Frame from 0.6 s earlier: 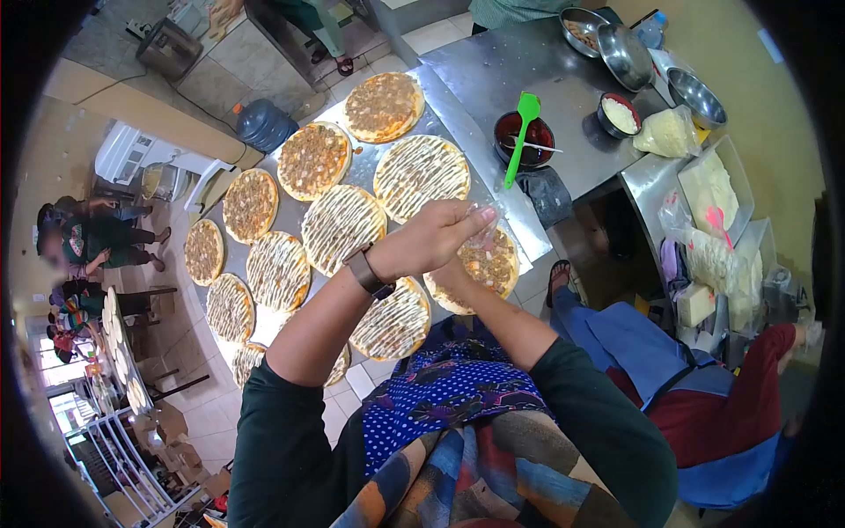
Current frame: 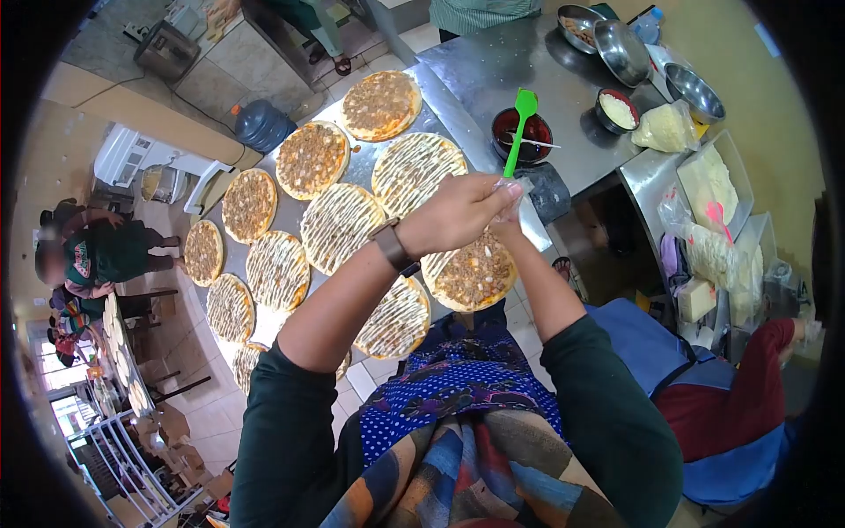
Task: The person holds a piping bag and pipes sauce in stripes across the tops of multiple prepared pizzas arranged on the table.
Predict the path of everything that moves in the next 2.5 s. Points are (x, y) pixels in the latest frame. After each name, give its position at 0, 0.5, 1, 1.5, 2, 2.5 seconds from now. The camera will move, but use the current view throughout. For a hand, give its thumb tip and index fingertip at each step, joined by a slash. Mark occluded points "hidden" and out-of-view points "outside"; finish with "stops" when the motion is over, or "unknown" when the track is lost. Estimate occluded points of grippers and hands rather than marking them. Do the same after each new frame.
clear piping bag of white sauce: (502, 205) (510, 204) (513, 208) (501, 219) (477, 209) (465, 207)
left hand: (513, 192)/(506, 214) (519, 200)/(515, 215) (526, 204)/(518, 221) (523, 204)/(514, 217) (488, 180)/(494, 201) (476, 151)/(472, 189)
right hand: (478, 195)/(468, 184) (480, 197)/(472, 188) (480, 205)/(476, 195) (483, 199)/(473, 197) (462, 211)/(450, 204) (457, 233)/(462, 252)

